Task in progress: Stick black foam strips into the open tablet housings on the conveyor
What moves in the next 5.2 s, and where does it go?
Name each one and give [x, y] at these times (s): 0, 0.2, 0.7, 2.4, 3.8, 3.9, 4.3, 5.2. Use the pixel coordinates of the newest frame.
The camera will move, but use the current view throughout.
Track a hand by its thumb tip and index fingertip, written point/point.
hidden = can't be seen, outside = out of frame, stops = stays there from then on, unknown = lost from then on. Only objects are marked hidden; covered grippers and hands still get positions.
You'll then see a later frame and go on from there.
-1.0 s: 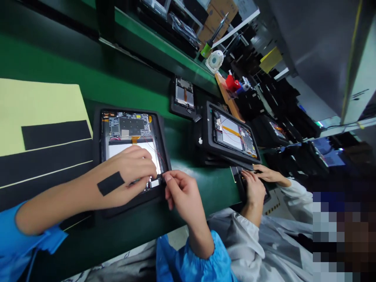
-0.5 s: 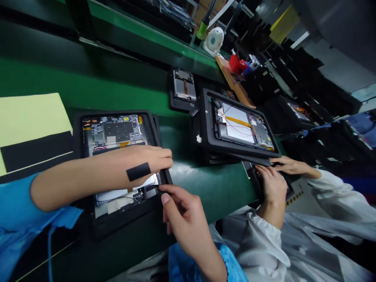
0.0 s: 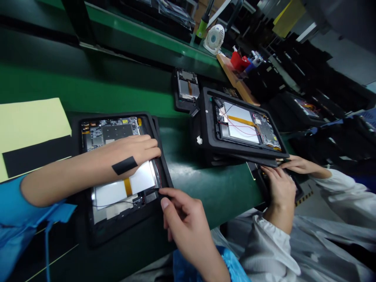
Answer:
right hand: [162, 199]/[154, 194] [160, 196]/[155, 194] [162, 188]/[161, 195] [114, 163]/[107, 171] [152, 162]/[154, 165] [153, 160]/[154, 164] [151, 158]/[153, 159] [161, 171]/[154, 165]

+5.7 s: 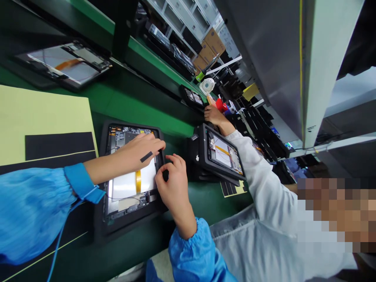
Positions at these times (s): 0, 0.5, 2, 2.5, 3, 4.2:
right hand: [161, 173]/[156, 174] [161, 170]/[158, 173] [162, 169]/[159, 174] [160, 172]/[158, 176] [160, 172]/[157, 175] [152, 186]/[150, 175]

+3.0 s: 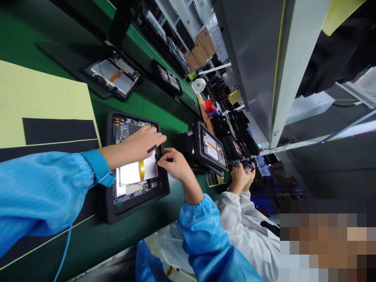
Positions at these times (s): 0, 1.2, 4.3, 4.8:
open tablet in black foam tray: [137, 164] [137, 164] hidden [165, 72]
right hand: [159, 163]/[157, 165] [155, 173]/[152, 164] unknown

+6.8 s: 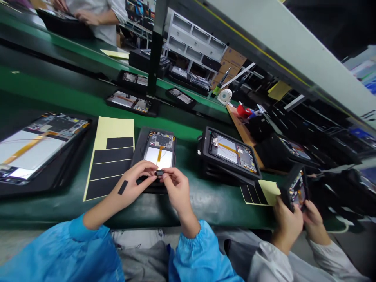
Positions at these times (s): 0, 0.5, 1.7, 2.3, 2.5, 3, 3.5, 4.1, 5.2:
black foam strip: [123, 187] [123, 187] [123, 187] [123, 187] [123, 187] [123, 187] [123, 187] [123, 187] [139, 189]
small tablet speaker module: [159, 173] [178, 170] [165, 175] [167, 176] [166, 177] [164, 178] hidden hidden hidden
left hand: [156, 175]/[157, 169] [156, 185]/[167, 182] [160, 179]/[163, 179] [164, 174]/[163, 178] [164, 175]/[165, 178] [156, 179]/[163, 178] [157, 182]/[164, 179] [157, 185]/[165, 180] [155, 183]/[161, 184]
right hand: [162, 173]/[161, 172] [180, 170]/[180, 170] [162, 177]/[164, 177] [169, 176]/[168, 177] [168, 177]/[168, 181] [168, 177]/[169, 179] [166, 169]/[155, 168] [163, 169]/[160, 170] [148, 185]/[145, 189]

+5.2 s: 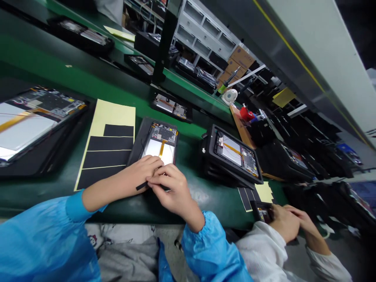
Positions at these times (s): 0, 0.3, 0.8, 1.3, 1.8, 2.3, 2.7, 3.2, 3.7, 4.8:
black foam strip: [142, 186] [141, 187] [174, 181] [165, 168] [163, 169] [164, 169] [165, 169] [170, 170] [173, 169] hidden
left hand: [155, 178]/[161, 180] [153, 180]/[162, 180] [160, 175]/[164, 173] [161, 172]/[163, 175] [159, 168]/[160, 171] [154, 167]/[162, 172] [157, 168]/[163, 174] [168, 169]/[168, 170] [170, 170]/[166, 172] [173, 169]/[167, 172]
right hand: [150, 181]/[146, 185] [149, 184]/[146, 188] [175, 184]/[177, 189] [167, 170]/[171, 172] [166, 172]/[169, 172] [166, 172]/[169, 172] [167, 169]/[170, 171] [175, 165]/[171, 170] [176, 169]/[171, 170] [172, 164]/[171, 164]

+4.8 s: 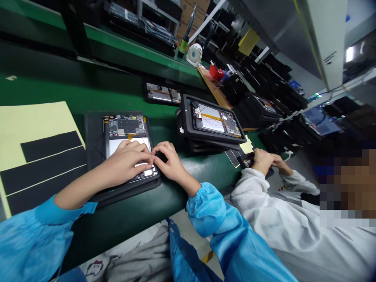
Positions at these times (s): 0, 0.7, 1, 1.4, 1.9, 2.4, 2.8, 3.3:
left hand: [154, 164]/[149, 168] [154, 164]/[150, 167] [155, 163]/[149, 167] [154, 163]/[150, 167] [151, 158]/[144, 156] [148, 173]/[152, 169] [141, 173]/[147, 170] [123, 185]/[133, 173]
right hand: [151, 157]/[151, 158] [150, 154]/[149, 154] [150, 154]/[148, 154] [148, 153]/[147, 154] [145, 152]/[146, 151] [152, 147]/[151, 149] [156, 176]/[150, 171] [159, 176]/[152, 169]

